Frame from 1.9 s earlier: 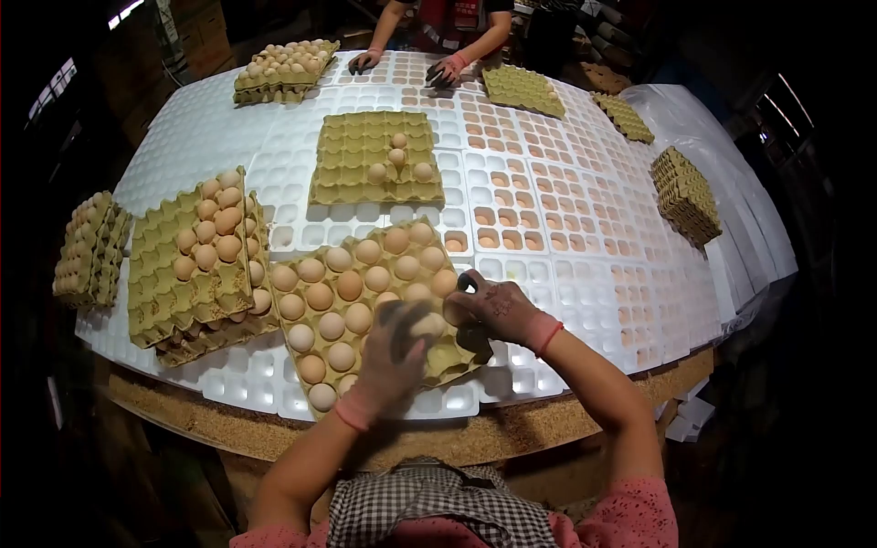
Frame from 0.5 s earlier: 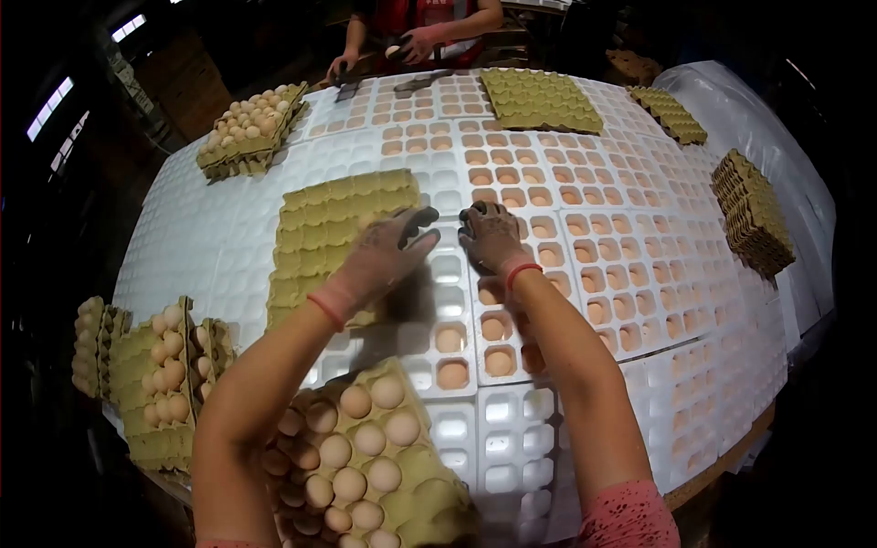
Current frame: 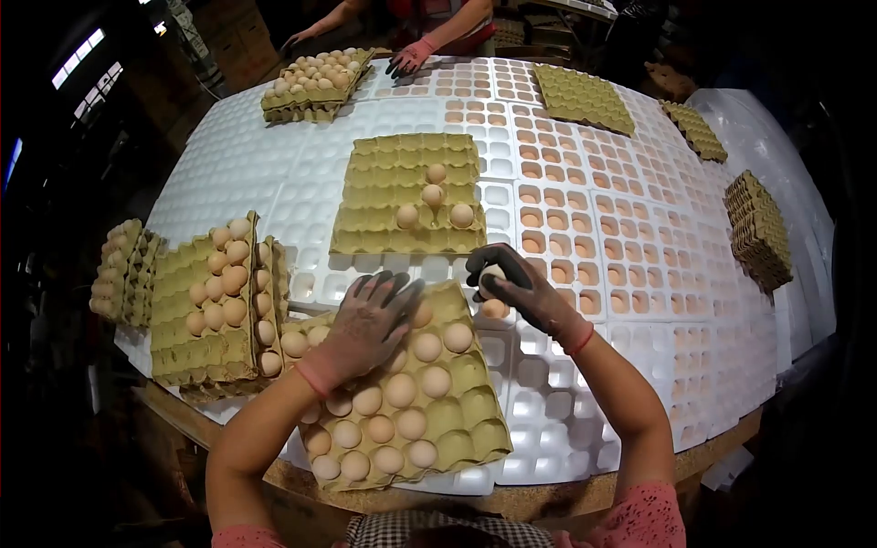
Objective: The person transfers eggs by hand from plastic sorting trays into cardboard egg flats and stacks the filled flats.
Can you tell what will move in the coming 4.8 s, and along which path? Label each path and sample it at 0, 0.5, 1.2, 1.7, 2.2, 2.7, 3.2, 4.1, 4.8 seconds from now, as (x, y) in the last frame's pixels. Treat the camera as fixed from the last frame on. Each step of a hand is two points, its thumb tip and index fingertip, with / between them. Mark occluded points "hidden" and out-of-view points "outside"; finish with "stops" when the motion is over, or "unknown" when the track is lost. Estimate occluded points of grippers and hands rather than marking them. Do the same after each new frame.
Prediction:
light brown egg: hidden (332, 303) (409, 194) stops
brown egg: (361, 361) (361, 361) (361, 361) (361, 361) (361, 361) (361, 361) (361, 361) hidden (587, 372)
left hand: (407, 328)/(414, 284) (319, 270)/(353, 274) (413, 185)/(406, 165) (323, 371)/(316, 330) (380, 403)/(384, 363) (399, 381)/(403, 356) (578, 397)/(569, 385) (320, 354)/(324, 320) (360, 398)/(363, 354)
right hand: (481, 282)/(472, 268) (426, 354)/(426, 317) (580, 354)/(595, 330) (485, 371)/(489, 346) (432, 464)/(422, 447) (434, 452)/(428, 420) (597, 393)/(604, 379) (351, 347)/(357, 311) (576, 391)/(611, 359)

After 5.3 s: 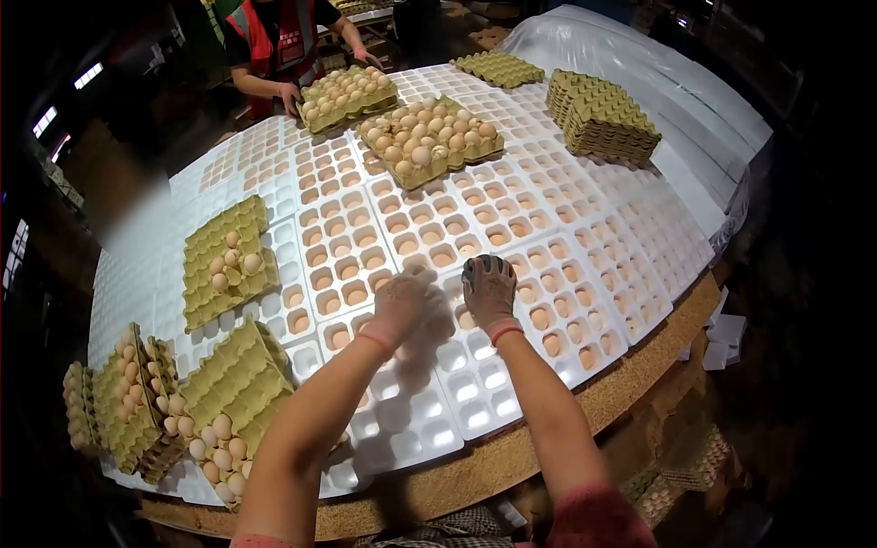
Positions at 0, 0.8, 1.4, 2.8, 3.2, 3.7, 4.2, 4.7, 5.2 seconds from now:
light brown egg: (176, 405) (176, 405) (176, 405) (176, 405) (176, 405) (175, 406) (505, 332) hidden hidden
pale egg: (197, 449) (197, 449) (197, 449) (197, 449) (197, 449) (165, 428) (225, 415) (450, 356) hidden
pale egg: (224, 492) (224, 492) (224, 492) hidden (191, 494) hidden hidden hidden hidden
left hand: (437, 296)/(434, 277) (187, 460)/(167, 435) (174, 454)/(170, 440) (222, 490)/(194, 461) (197, 505)/(178, 486) (160, 445)/(150, 428) (220, 443)/(200, 405) (478, 397)/(477, 372) (278, 427)/(269, 393)
right hand: (467, 277)/(475, 262) (224, 443)/(201, 428) (217, 456)/(213, 426) (282, 479)/(255, 461) (210, 477)/(191, 456) (194, 451)/(189, 437) (505, 349)/(513, 320) (517, 332)/(515, 314) (467, 408)/(455, 386)

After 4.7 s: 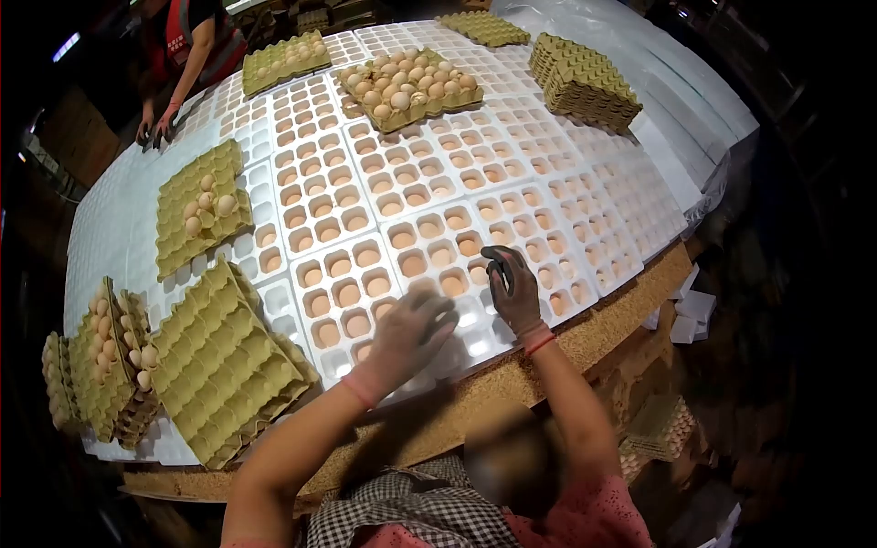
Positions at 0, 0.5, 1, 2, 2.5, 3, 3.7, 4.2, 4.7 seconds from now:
green cardboard egg flat: (229, 359) (229, 359) (235, 362) (266, 285) hidden hidden (630, 139) (610, 35) (583, 60)
left hand: (452, 329)/(451, 303) (250, 360)/(242, 323) (141, 418)/(121, 398) (196, 397)/(180, 369) unknown
right hand: (490, 269)/(489, 250) (439, 345)/(427, 321) (149, 367)/(130, 346) (435, 221)/(445, 203) unknown

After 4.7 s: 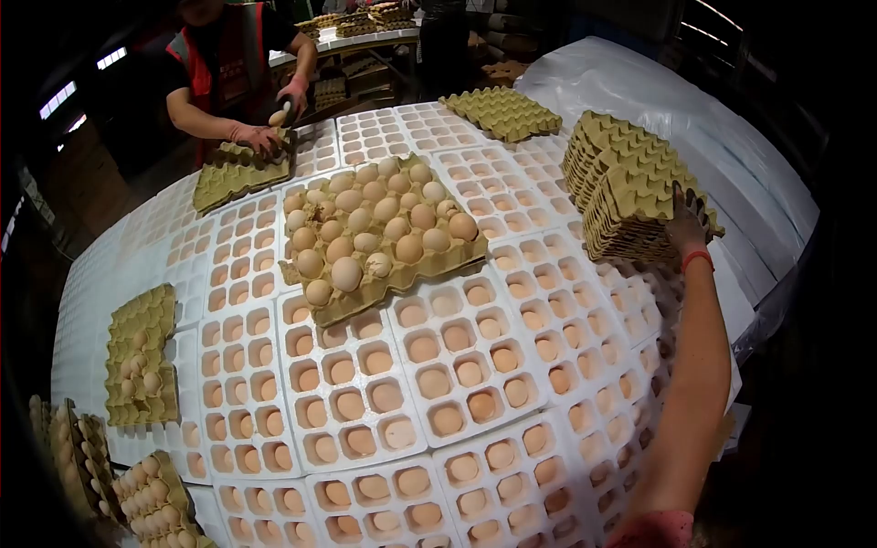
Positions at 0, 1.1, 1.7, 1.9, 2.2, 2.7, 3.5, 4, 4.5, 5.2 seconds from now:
green cardboard egg flat: (153, 504) (173, 529) (171, 525) (171, 525) (171, 525) (171, 525) (171, 525) (181, 530) outside (180, 544)
left hand: outside outside outside outside outside outside outside (126, 537)/(135, 527) unknown
right hand: (678, 223)/(678, 179) (569, 525)/(578, 504) outside outside outside/(175, 536) outside outside (187, 514)/(192, 501) (122, 505)/(121, 490) unknown

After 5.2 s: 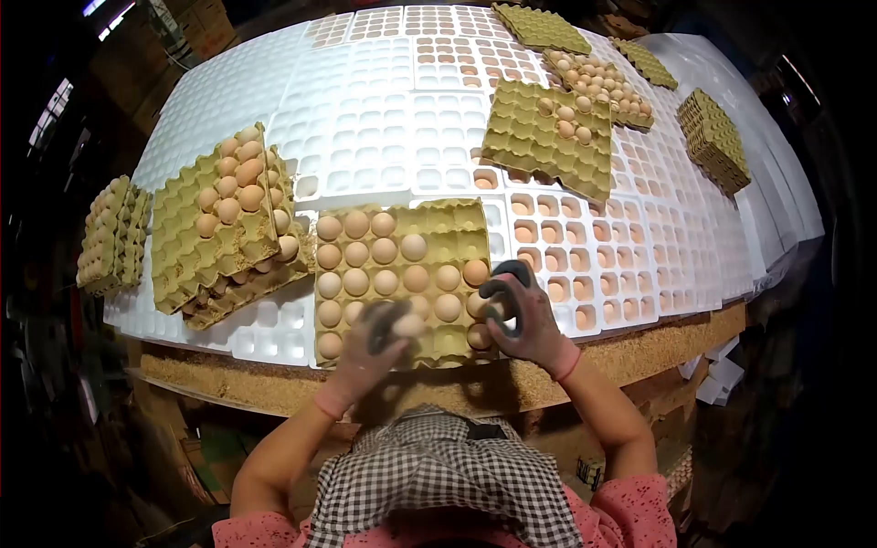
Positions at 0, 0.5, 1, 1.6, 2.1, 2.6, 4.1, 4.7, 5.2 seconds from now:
brown egg: (480, 337) (480, 337) (480, 337) (480, 337) (480, 337) (480, 337) (482, 334) (496, 233) hidden
left hand: (406, 341)/(407, 310) (429, 325)/(426, 293) (411, 142)/(403, 137) (357, 183)/(356, 160) (336, 207)/(334, 194) (349, 207)/(340, 190) (374, 293)/(382, 272) (375, 231)/(376, 204) (441, 108)/(437, 101)
right hand: (480, 312)/(475, 293) (455, 280)/(460, 264) (433, 165)/(446, 153) (415, 236)/(409, 216) (390, 205)/(383, 187) (370, 156)/(383, 142) (493, 335)/(494, 311) (508, 218)/(505, 188) (443, 131)/(446, 119)

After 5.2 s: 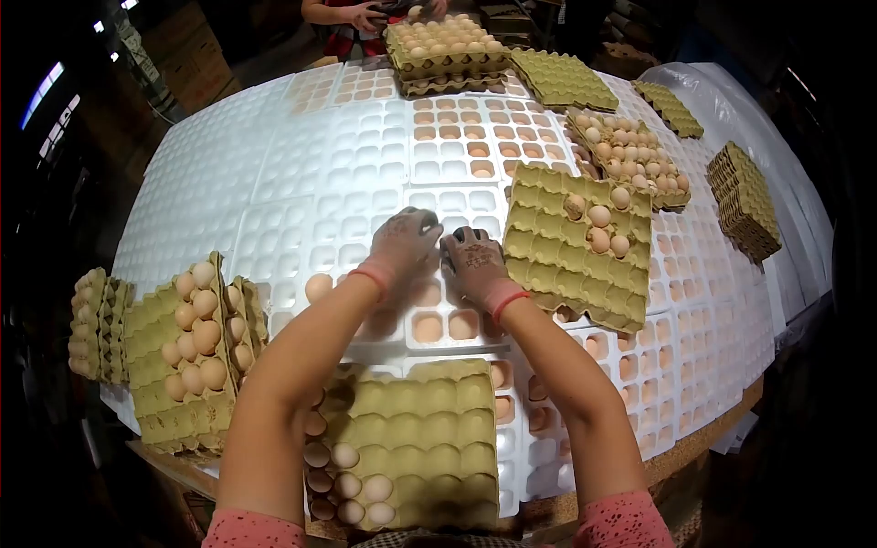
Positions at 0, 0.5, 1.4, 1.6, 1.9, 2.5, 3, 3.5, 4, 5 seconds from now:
left hand: (442, 234)/(436, 218) (250, 246)/(266, 213) (286, 524)/(274, 498) (320, 508)/(318, 482) (306, 521)/(300, 490) (323, 246)/(325, 232) (292, 243)/(300, 222) (312, 520)/(308, 492) (305, 483)/(313, 455) (314, 270)/(316, 242)
right hand: (446, 260)/(450, 240) (319, 317)/(306, 295) (344, 494)/(349, 465) (371, 512)/(379, 479) (351, 500)/(347, 483) (347, 256)/(369, 238) (321, 298)/(326, 268) (312, 440)/(305, 419) (311, 409)/(309, 375) (352, 230)/(349, 208)

